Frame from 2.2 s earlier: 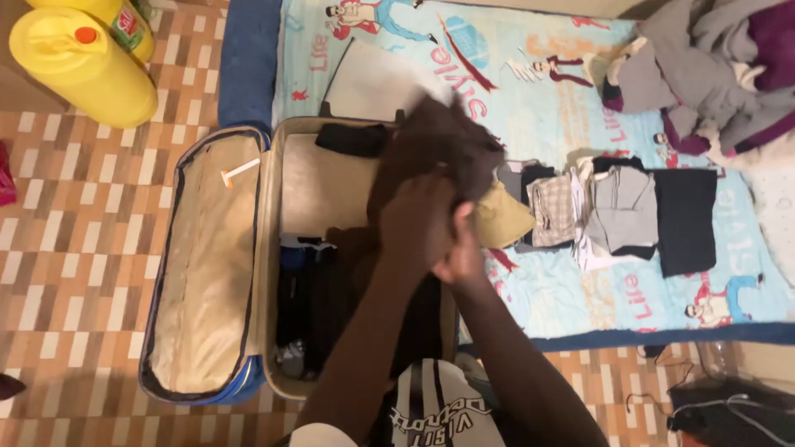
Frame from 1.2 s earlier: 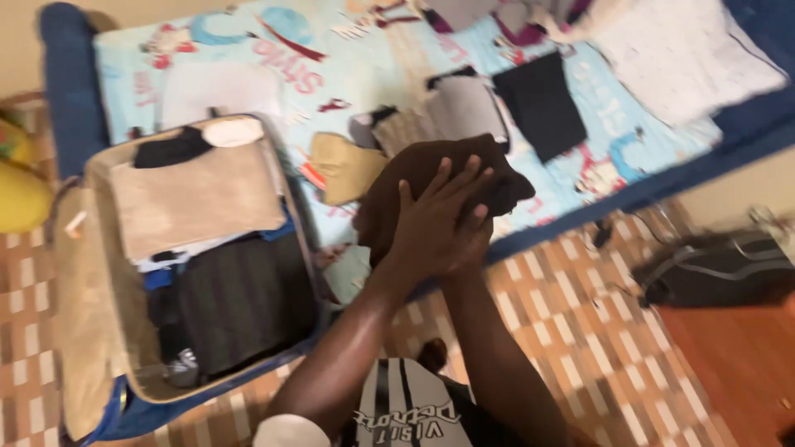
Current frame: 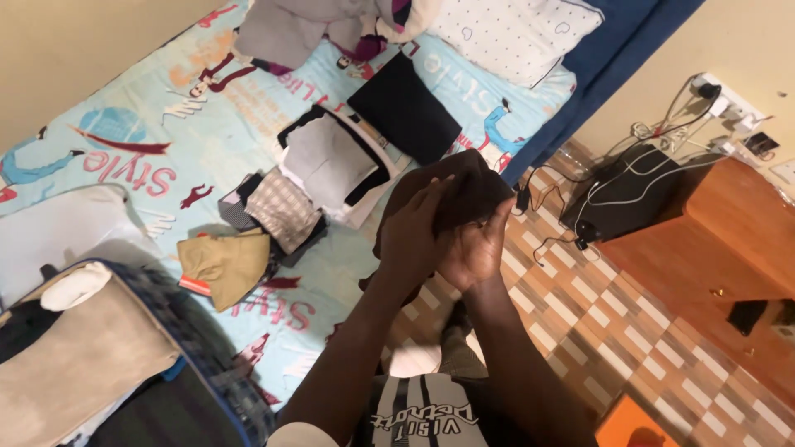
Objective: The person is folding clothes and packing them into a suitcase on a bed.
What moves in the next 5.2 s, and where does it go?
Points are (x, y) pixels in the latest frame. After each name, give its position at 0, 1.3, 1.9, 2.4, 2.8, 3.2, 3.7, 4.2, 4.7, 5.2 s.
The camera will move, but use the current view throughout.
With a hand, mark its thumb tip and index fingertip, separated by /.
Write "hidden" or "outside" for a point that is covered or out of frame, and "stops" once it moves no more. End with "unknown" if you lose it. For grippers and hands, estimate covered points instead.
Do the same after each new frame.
dark brown folded garment: (445, 199) (516, 44) (479, 28) (410, 66) (406, 60) (406, 58) (415, 63) (412, 62) (425, 83) (411, 72)
left hand: (448, 223)/(441, 175) (480, 40)/(476, 8) (451, 39)/(438, 16) (388, 84)/(371, 94) (389, 78)/(366, 84) (388, 70)/(368, 79) (390, 69)/(381, 83) (406, 83)/(374, 100) (418, 136)/(416, 154) (421, 125)/(418, 135)
right hand: (516, 204)/(447, 176) (516, 42)/(515, 26) outside (413, 24)/(419, 25) (390, 23)/(404, 18) (421, 47)/(429, 51) (421, 36)/(423, 39) (436, 46)/(441, 60) (467, 77)/(476, 92) (477, 60)/(483, 60)

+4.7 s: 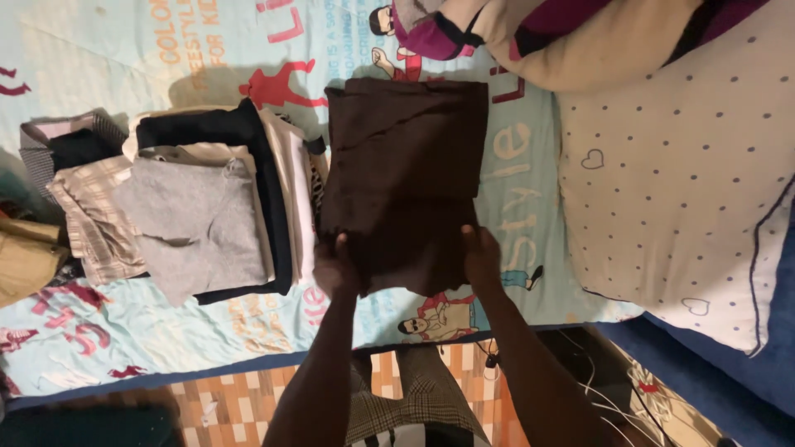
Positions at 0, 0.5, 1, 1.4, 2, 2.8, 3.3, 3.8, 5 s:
dark brown folded garment: (405, 186) (402, 151) stops
left hand: (347, 237)/(333, 247) (342, 261)/(335, 258) outside outside outside outside outside outside outside
right hand: (460, 227)/(461, 237) (482, 238)/(494, 232) outside/(228, 396) outside outside outside outside outside outside

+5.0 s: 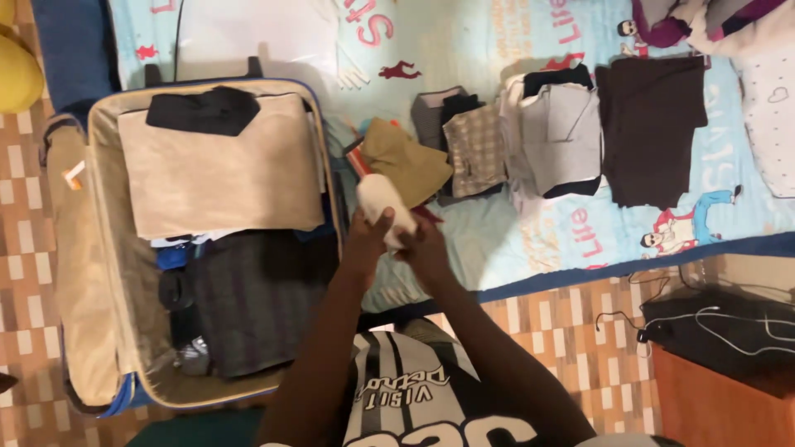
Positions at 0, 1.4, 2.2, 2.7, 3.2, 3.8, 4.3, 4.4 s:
white folded socks: (385, 209) (466, 147) stops
black folded fabric strip: (202, 110) (202, 110) (239, 137) (242, 140) (300, 215) (384, 258) (501, 276) (524, 260)
left hand: (388, 213)/(381, 207) (344, 203)/(338, 199) (195, 239)/(202, 232) (194, 230)/(206, 226) (241, 244)/(248, 231) (384, 271)/(372, 257) (484, 277)/(483, 274) (471, 270)/(467, 271)
right hand: (395, 230)/(393, 218) (401, 147)/(401, 140) (239, 166)/(199, 137) (230, 145)/(195, 126) (249, 234)/(244, 216) (401, 311)/(416, 270) (527, 309)/(520, 295) (546, 281)/(532, 275)

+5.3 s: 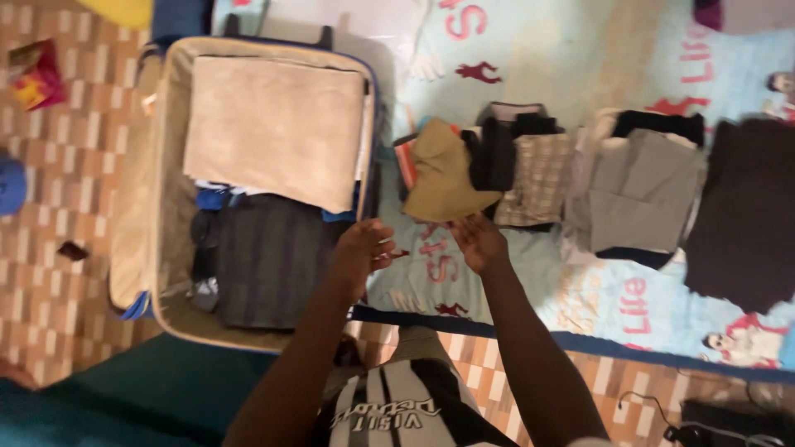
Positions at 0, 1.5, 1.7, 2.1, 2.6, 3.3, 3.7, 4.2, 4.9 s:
rolled black belt: (206, 231) (188, 237) (187, 233) (206, 233) (180, 305) (227, 328) (246, 342) (312, 346) (406, 323)
left hand: (379, 228)/(380, 223) (201, 241)/(201, 238) (196, 230)/(207, 236) (217, 223)/(223, 236) (183, 289)/(216, 271) (238, 275)/(269, 281) (254, 284)/(281, 288) (317, 319)/(341, 317) (398, 293)/(405, 290)
right hand: (476, 215)/(469, 215) (228, 280)/(237, 273) (242, 288)/(253, 282) (242, 296)/(250, 289) (199, 294)/(230, 266) (254, 310)/(276, 291) (230, 354)/(253, 320) (309, 349)/(336, 296) (401, 337)/(409, 321)

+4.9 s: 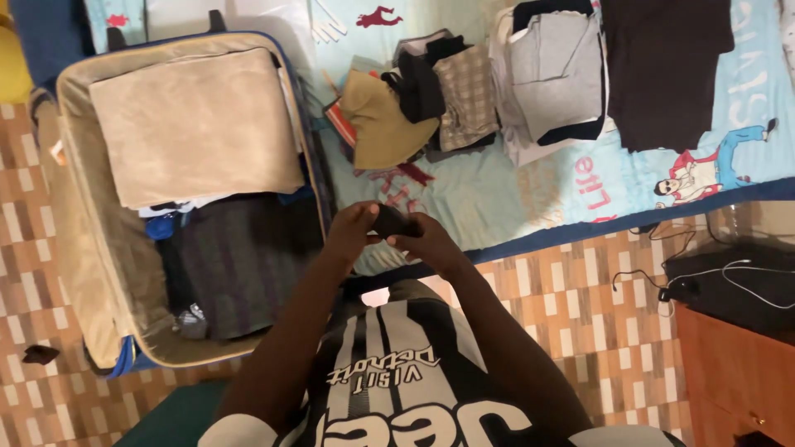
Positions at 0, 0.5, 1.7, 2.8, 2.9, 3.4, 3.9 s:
rolled black belt: (390, 222) (479, 131) (481, 91) stops
beige folded garment: (196, 127) (196, 127) (196, 127) (216, 127) (196, 123) (194, 117) (221, 178)
left hand: (374, 207)/(381, 207) (386, 163)/(381, 157) (266, 227)/(268, 222) (215, 225)/(228, 219) (219, 220)/(231, 214) (124, 166)/(158, 153) (143, 209)/(167, 194)
right hand: (390, 241)/(395, 230) (465, 136)/(469, 147) (326, 182)/(329, 173) (264, 135)/(272, 137) (237, 113)/(239, 112) (223, 107)/(220, 110) (299, 215)/(295, 211)

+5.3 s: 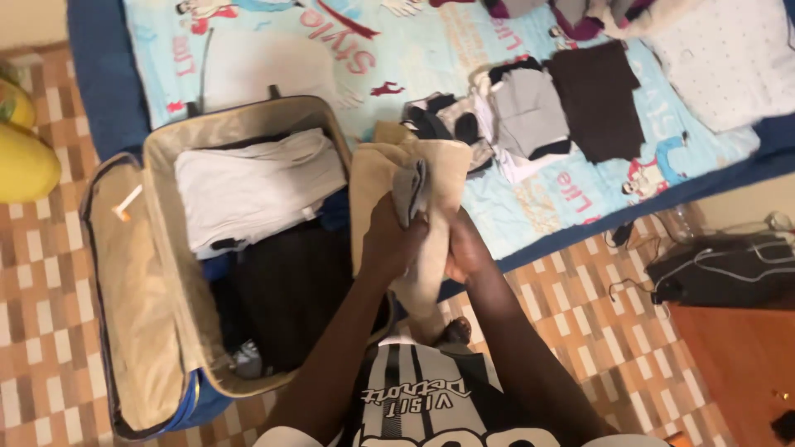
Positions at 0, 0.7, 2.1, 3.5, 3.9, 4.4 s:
beige folded garment: (407, 211) (676, 223) outside (645, 80) (688, 29) (622, 85)
left hand: (422, 215)/(403, 192) (622, 231)/(616, 209) (768, 76)/(750, 76) (615, 114)/(607, 126) (650, 56)/(625, 63) (599, 130)/(583, 137)
right hand: (461, 190)/(414, 197) (633, 236)/(633, 202) (792, 121)/(739, 132) (664, 99)/(648, 110) (699, 50)/(680, 49) (647, 112)/(635, 119)

